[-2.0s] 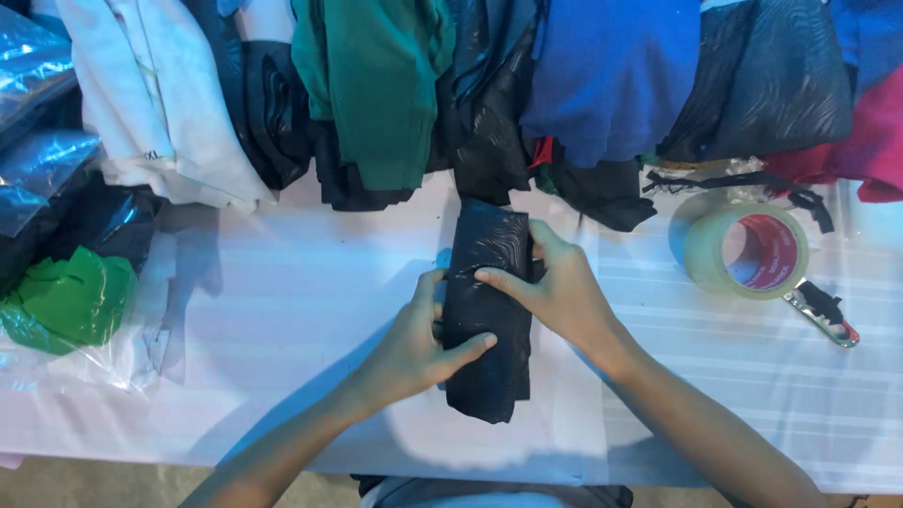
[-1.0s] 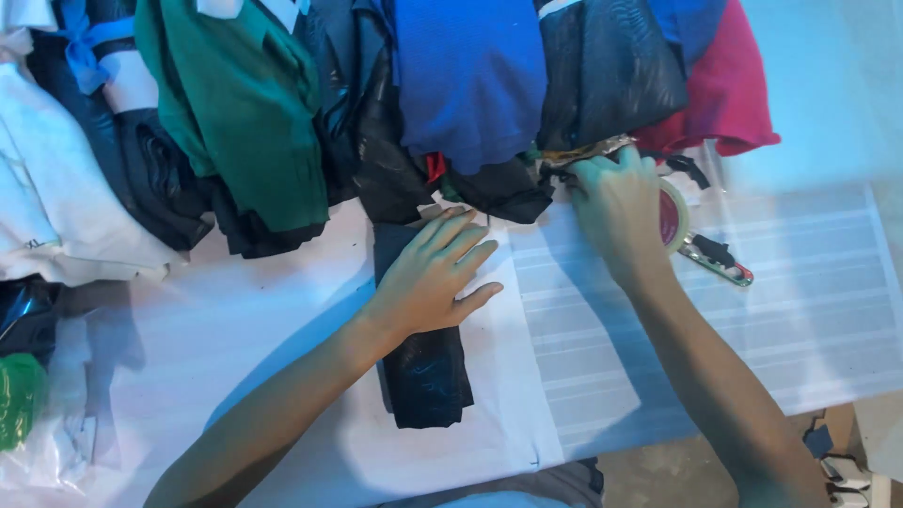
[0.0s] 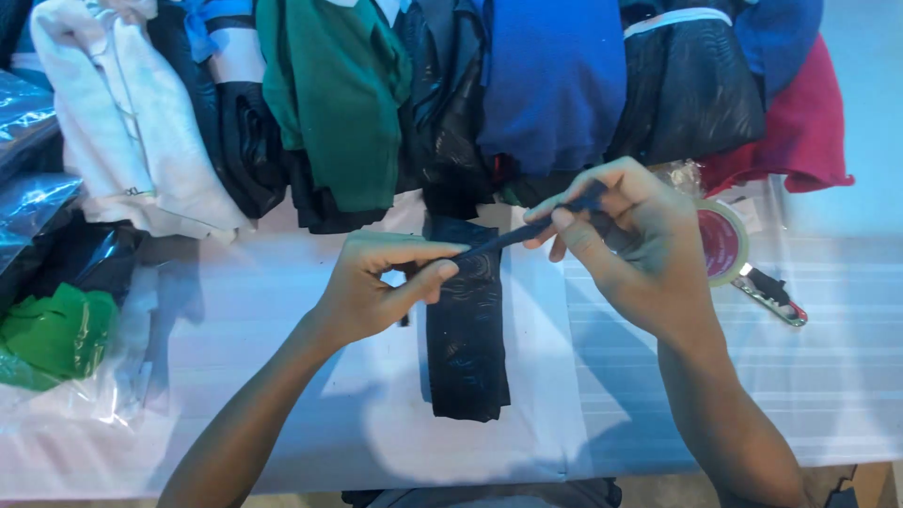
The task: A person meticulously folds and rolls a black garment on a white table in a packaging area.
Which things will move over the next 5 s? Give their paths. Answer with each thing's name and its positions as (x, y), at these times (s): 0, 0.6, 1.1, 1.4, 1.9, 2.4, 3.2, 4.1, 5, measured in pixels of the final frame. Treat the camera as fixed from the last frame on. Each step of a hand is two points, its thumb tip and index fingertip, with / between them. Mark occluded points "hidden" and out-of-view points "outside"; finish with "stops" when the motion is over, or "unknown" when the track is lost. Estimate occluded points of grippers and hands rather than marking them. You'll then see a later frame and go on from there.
black patterned rolled garment: (464, 319) (464, 319) (464, 319) (468, 316) (460, 322) (438, 322) (467, 368) (462, 313) (467, 314)
dark fabric tie strip: (505, 240) (464, 302) (468, 302) (471, 307) (467, 318) (463, 311) (451, 381) (469, 306) (474, 300)
left hand: (454, 272)/(469, 251) (415, 311)/(424, 304) (443, 316)/(429, 288) (489, 335)/(449, 273) (476, 345)/(469, 293) (451, 339)/(451, 300) (438, 311)/(477, 276) (447, 318)/(429, 261) (472, 324)/(475, 324)
right hand: (555, 220)/(566, 215) (535, 311)/(523, 307) (528, 314)/(516, 299) (492, 328)/(495, 308) (507, 320)/(492, 304) (523, 307)/(515, 308) (485, 357)/(478, 345) (483, 297)/(504, 314) (490, 302)/(502, 320)

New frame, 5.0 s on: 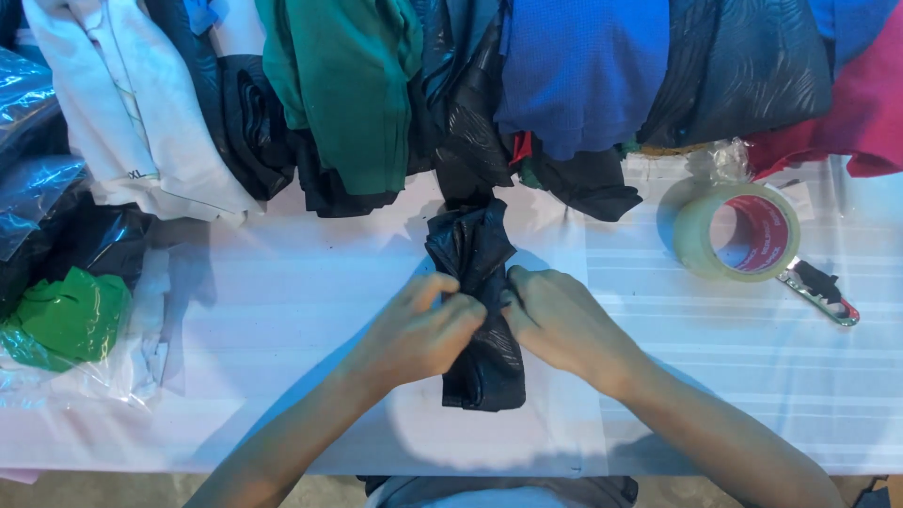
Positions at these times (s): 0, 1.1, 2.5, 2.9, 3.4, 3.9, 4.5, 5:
black patterned rolled garment: (478, 303) (464, 321) (483, 309) (482, 309) (468, 309) (464, 318) (471, 312) (480, 306)
dark fabric tie strip: (483, 294) (472, 282) (481, 337) (480, 339) (482, 314) (485, 323) (486, 303) (491, 292)
left hand: (481, 318)/(484, 317) (476, 299)/(481, 286) (477, 366)/(478, 345) (468, 368)/(482, 359) (486, 341)/(480, 302) (492, 339)/(493, 315) (491, 313)/(504, 321) (492, 312)/(516, 310)
right hand: (503, 293)/(515, 311) (472, 296)/(472, 296) (488, 330)/(484, 272) (486, 322)/(496, 270) (505, 328)/(485, 312) (494, 334)/(475, 347) (491, 306)/(476, 301) (503, 292)/(492, 289)

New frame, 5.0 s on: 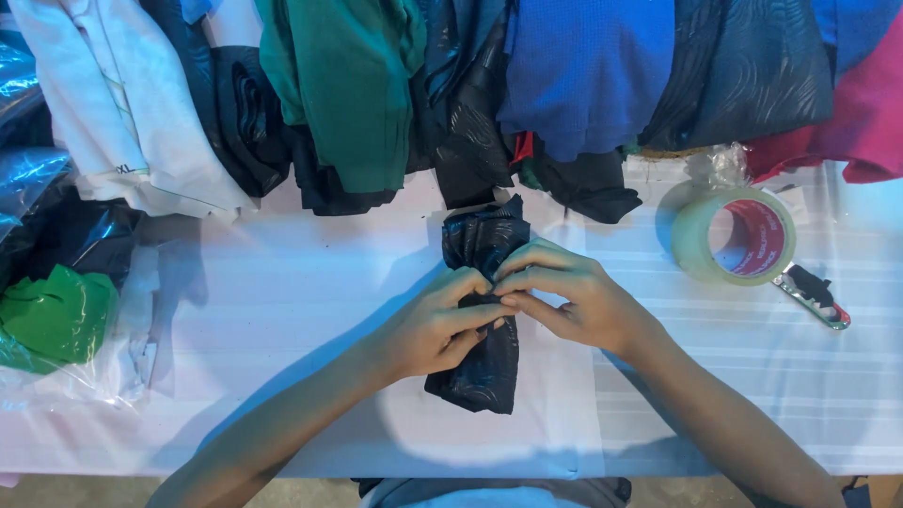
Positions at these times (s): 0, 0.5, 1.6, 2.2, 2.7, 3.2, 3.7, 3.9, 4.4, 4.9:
black patterned rolled garment: (480, 306) (490, 301) (496, 300) (495, 297) (483, 305) (484, 298) (488, 286) stops
left hand: (491, 313)/(516, 310) (478, 294)/(496, 288) (489, 298)/(494, 292) (492, 305)/(505, 295) (481, 310)/(504, 308) (482, 307)/(500, 300) (488, 296)/(497, 291) (484, 298)/(493, 296) (480, 297)/(486, 301) (494, 297)/(444, 247)
right hand: (504, 293)/(492, 289) (514, 283)/(506, 283) (514, 288)/(512, 289) (514, 306)/(507, 307) (480, 308)/(479, 298) (482, 301)/(483, 289) (492, 281)/(498, 272) (502, 291)/(502, 287) (511, 267)/(512, 273) (520, 264)/(521, 249)

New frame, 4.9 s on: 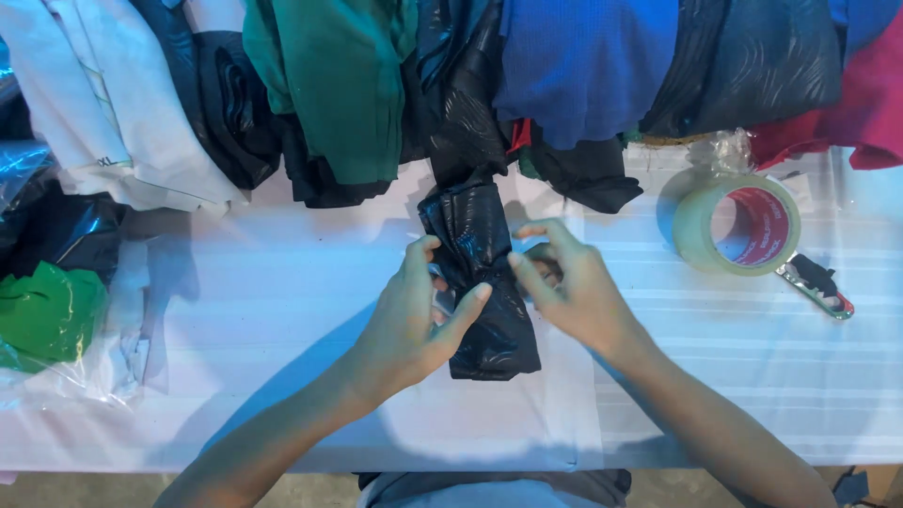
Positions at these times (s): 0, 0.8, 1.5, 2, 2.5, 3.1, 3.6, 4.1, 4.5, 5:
black patterned rolled garment: (480, 279) (448, 250) (460, 285) (450, 283) (453, 291) (460, 286) (451, 283) (480, 266) (495, 290) (509, 297)
dark fabric tie strip: (480, 277) (459, 267) (461, 288) (453, 286) (451, 287) (458, 283) (455, 303) (474, 298) (479, 325) (486, 335)
left hand: (489, 290)/(438, 239) (474, 223)/(481, 182) (444, 188)/(438, 169) (483, 269)/(453, 196) (424, 255)/(444, 196) (454, 247)/(422, 196) (468, 313)/(387, 219) (485, 333)/(465, 252) (497, 348)/(489, 280) (493, 358)/(445, 220)
right hand: (517, 256)/(517, 241) (472, 323)/(476, 265) (472, 339)/(515, 323) (450, 374)/(458, 252) (468, 406)/(473, 249) (474, 275)/(474, 226) (465, 289)/(484, 239) (498, 258)/(553, 171) (488, 298)/(488, 210) (506, 296)/(516, 224)

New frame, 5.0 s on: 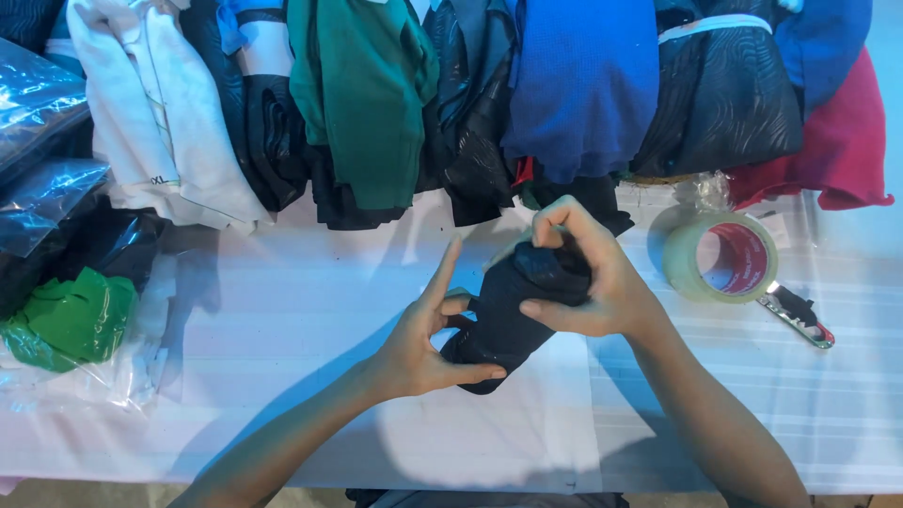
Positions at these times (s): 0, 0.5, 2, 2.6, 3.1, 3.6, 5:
black patterned rolled garment: (516, 310) (491, 302) (496, 316) (488, 301) (492, 299) (461, 297) (471, 316)
dark fabric tie strip: (494, 346) (479, 331) (487, 303) (488, 289) (485, 291) (460, 291) (470, 305)
left hand: (500, 369)/(460, 241) (505, 349)/(502, 273) (492, 383)/(469, 310) (489, 368)/(464, 294) (504, 364)/(467, 297) (466, 299)/(434, 296) (437, 265)/(451, 241)
right hand: (515, 308)/(524, 244) (541, 236)/(510, 216) (499, 349)/(470, 307) (508, 346)/(471, 280) (500, 336)/(467, 278) (480, 302)/(466, 232) (528, 258)/(526, 228)

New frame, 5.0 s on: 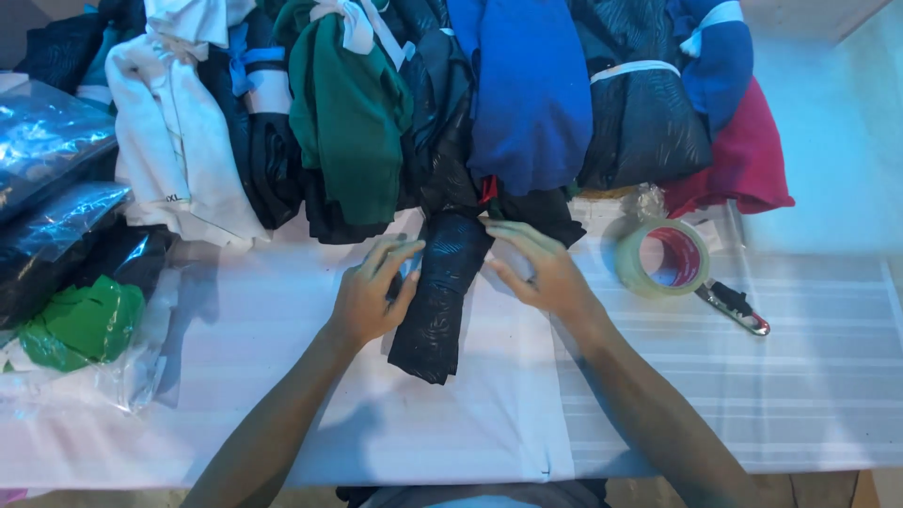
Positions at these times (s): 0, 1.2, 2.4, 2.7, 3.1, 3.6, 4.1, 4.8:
black patterned rolled garment: (440, 296) (368, 292) (298, 301) (262, 306) (264, 307) (250, 302) stops
dark fabric tie strip: (442, 294) hidden hidden hidden hidden (248, 301) stops
royal blue fabric bundle: (526, 82) (526, 82) (526, 82) (526, 82) (526, 82) (526, 82) (514, 78) (565, 54)
left hand: (415, 267)/(426, 246) (388, 306)/(407, 288) (323, 293)/(307, 219) (290, 291)/(272, 223) (289, 286)/(270, 225) (464, 174)/(468, 144) (486, 206)/(493, 163) (482, 210)/(485, 172)
right hand: (494, 260)/(491, 234) (450, 276)/(450, 262) (313, 344)/(308, 259) (276, 347)/(270, 261) (295, 332)/(275, 264) (486, 61)/(475, 59) (501, 6)/outside outside

